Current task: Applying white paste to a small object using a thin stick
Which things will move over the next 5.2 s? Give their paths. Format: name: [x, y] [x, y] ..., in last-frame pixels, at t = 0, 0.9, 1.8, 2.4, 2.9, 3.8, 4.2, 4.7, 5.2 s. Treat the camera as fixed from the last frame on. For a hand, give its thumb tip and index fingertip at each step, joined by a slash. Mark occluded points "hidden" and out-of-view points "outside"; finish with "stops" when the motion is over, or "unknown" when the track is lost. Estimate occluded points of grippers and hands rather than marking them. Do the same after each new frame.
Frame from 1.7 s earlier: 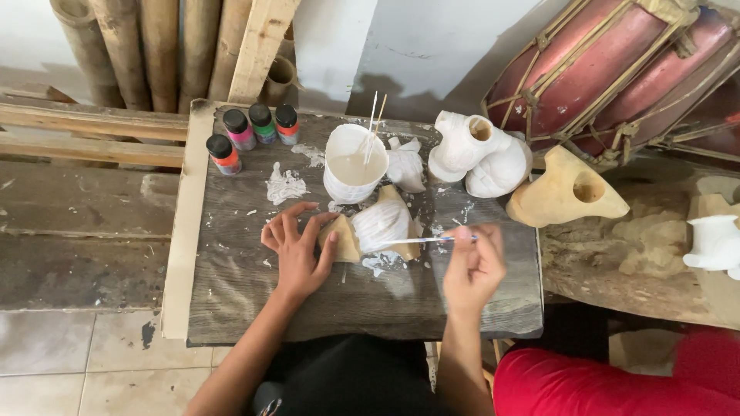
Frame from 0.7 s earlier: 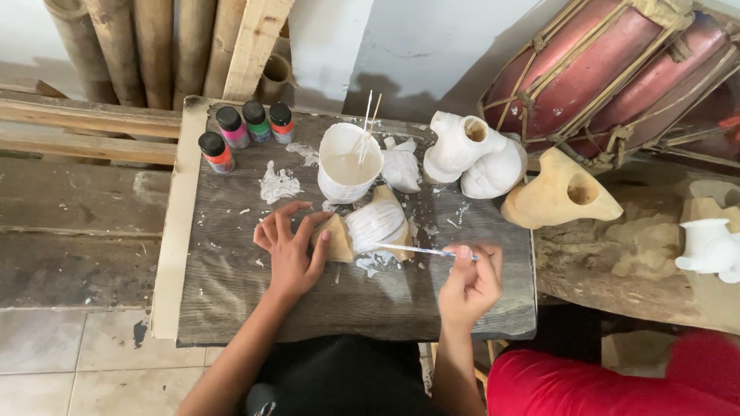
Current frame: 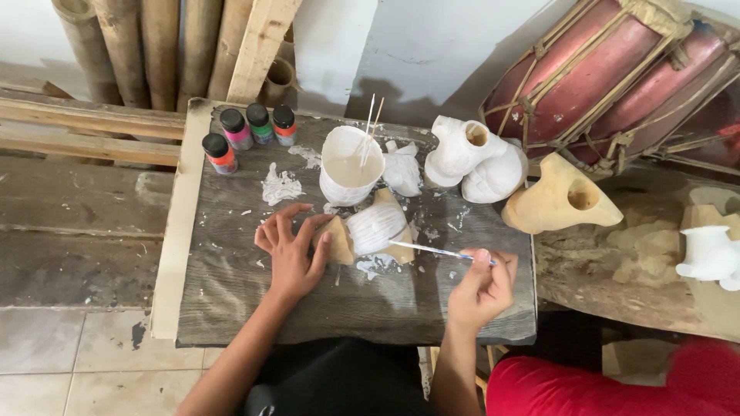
thin white paintbrush: [441, 252] [427, 248] [414, 226] [438, 213] [408, 220] [440, 224] [439, 229] [446, 232] [437, 232]
right hand: [484, 252]/[463, 257] [468, 242]/[449, 250] [447, 212]/[432, 226] [477, 202]/[459, 214] [440, 203]/[425, 214] [481, 213]/[463, 225] [480, 220]/[459, 231] [488, 224]/[469, 233] [481, 220]/[460, 231]

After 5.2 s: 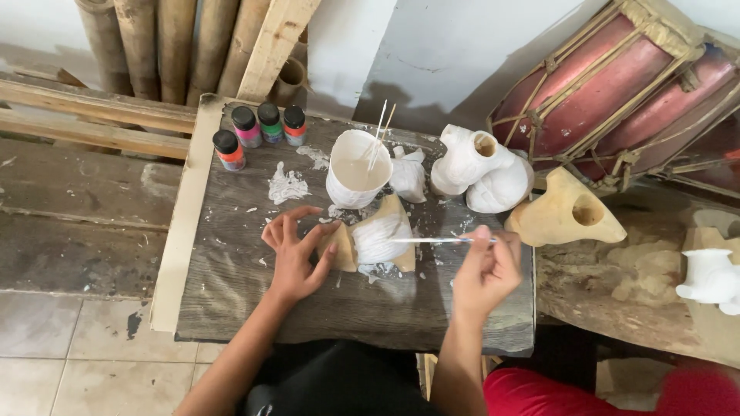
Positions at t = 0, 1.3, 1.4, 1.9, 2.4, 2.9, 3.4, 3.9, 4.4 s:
thin white paintbrush: [441, 240] [434, 220] [429, 218] [397, 209] [411, 203] [383, 210] [419, 203] [442, 211] [450, 215]
right hand: [485, 231]/[464, 241] [474, 204]/[458, 218] [466, 198]/[450, 213] [426, 178]/[421, 198] [444, 175]/[435, 193] [406, 180]/[403, 201] [455, 174]/[447, 193] [480, 190]/[466, 205] [492, 200]/[476, 213]

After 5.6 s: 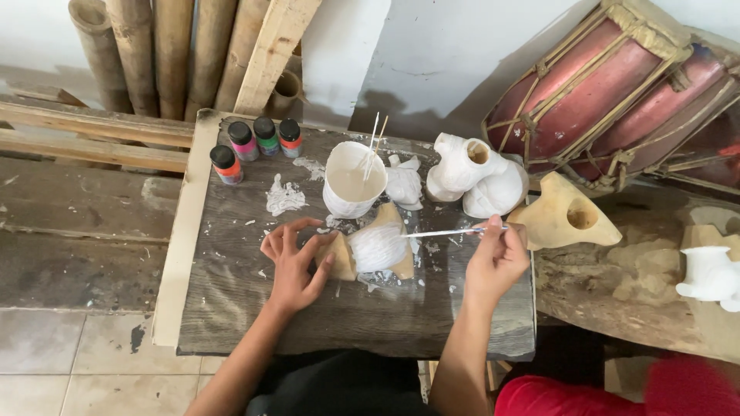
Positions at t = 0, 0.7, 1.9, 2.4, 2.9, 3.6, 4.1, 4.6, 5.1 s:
thin white paintbrush: [452, 232] [459, 231] [356, 185] [394, 183] [424, 220] [399, 255] [397, 254] [390, 235] [394, 257]
right hand: [497, 219]/[477, 231] [507, 224]/[483, 235] [350, 182]/[348, 188] [444, 168]/[426, 177] [473, 207]/[455, 216] [437, 242]/[418, 254] [433, 245]/[416, 254] [422, 222]/[407, 231] [429, 248]/[410, 257]

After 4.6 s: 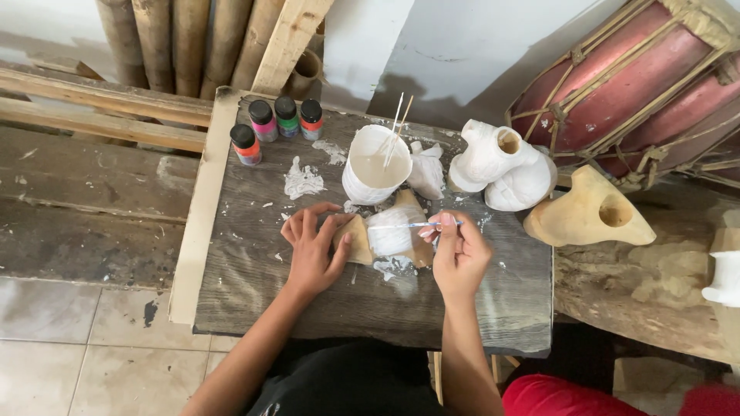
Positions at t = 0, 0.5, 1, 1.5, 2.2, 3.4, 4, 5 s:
thin white paintbrush: [414, 225] [417, 248] [412, 241] [417, 244] [416, 238] [403, 227] [404, 220] [413, 263]
right hand: [449, 213]/[431, 222] [454, 240]/[433, 248] [448, 234]/[429, 241] [455, 237]/[435, 245] [451, 230]/[432, 238] [437, 217]/[418, 226] [436, 210]/[419, 219] [447, 255]/[427, 264]

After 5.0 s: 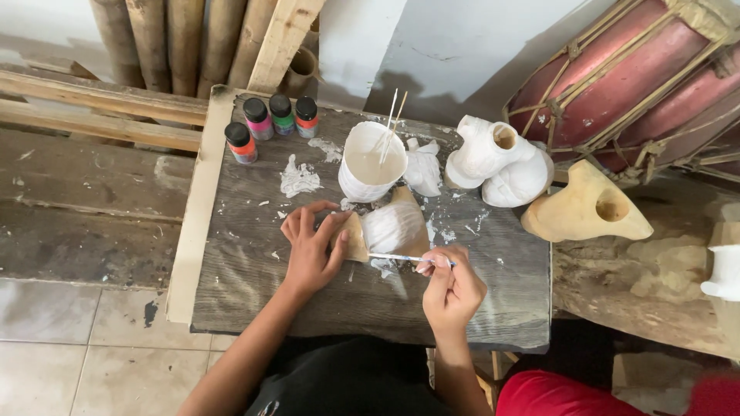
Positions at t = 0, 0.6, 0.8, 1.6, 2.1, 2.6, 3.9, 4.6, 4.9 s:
thin white paintbrush: [409, 259] [410, 259] [408, 250] [413, 257] [482, 264] [471, 253] [460, 165] [409, 164] [394, 178]
white cup of paste with sticks: [372, 162] [372, 162] [372, 162] [372, 162] [372, 162] [372, 162] [372, 162] [379, 168] [379, 181]
left hand: [347, 234]/[350, 215] [347, 236]/[351, 215] [347, 236]/[351, 216] [347, 235]/[350, 215] [345, 270]/[347, 223] [347, 278]/[349, 237] [356, 269]/[351, 222] [388, 208]/[372, 134] [388, 213]/[377, 150]
right hand: [443, 251]/[424, 260] [443, 253]/[424, 261] [443, 246]/[423, 253] [442, 252]/[424, 261] [535, 265]/[506, 270] [519, 250]/[501, 257] [495, 171]/[480, 164] [423, 166]/[409, 160] [402, 180]/[393, 175]

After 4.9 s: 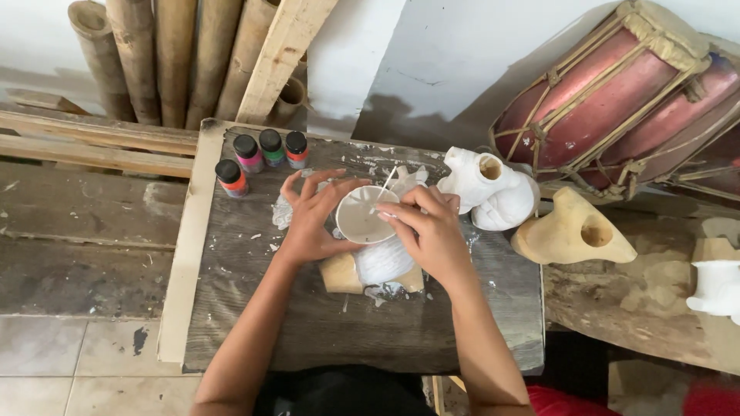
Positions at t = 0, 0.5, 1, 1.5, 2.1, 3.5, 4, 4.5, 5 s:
thin white paintbrush: [380, 213] [373, 213] [368, 216] [428, 231] [450, 261] [430, 279] [449, 282] [434, 283] [459, 273]
white cup of paste with sticks: [367, 213] [360, 204] [363, 204] [360, 203] [355, 198] stops
left hand: [377, 246]/[363, 185] [365, 218]/[354, 179] [368, 219]/[354, 180] [375, 234]/[343, 175] [372, 230]/[338, 175] [360, 238]/[330, 168] [338, 228]/[332, 169] [338, 227]/[332, 169] [338, 233]/[327, 166]
right hand: [389, 215]/[380, 210] [380, 216]/[377, 214] [382, 214]/[377, 213] [484, 229]/[467, 226] [489, 259]/[474, 258] [467, 281]/[453, 280] [491, 287]/[475, 281] [477, 287]/[461, 282] [500, 278]/[481, 276]

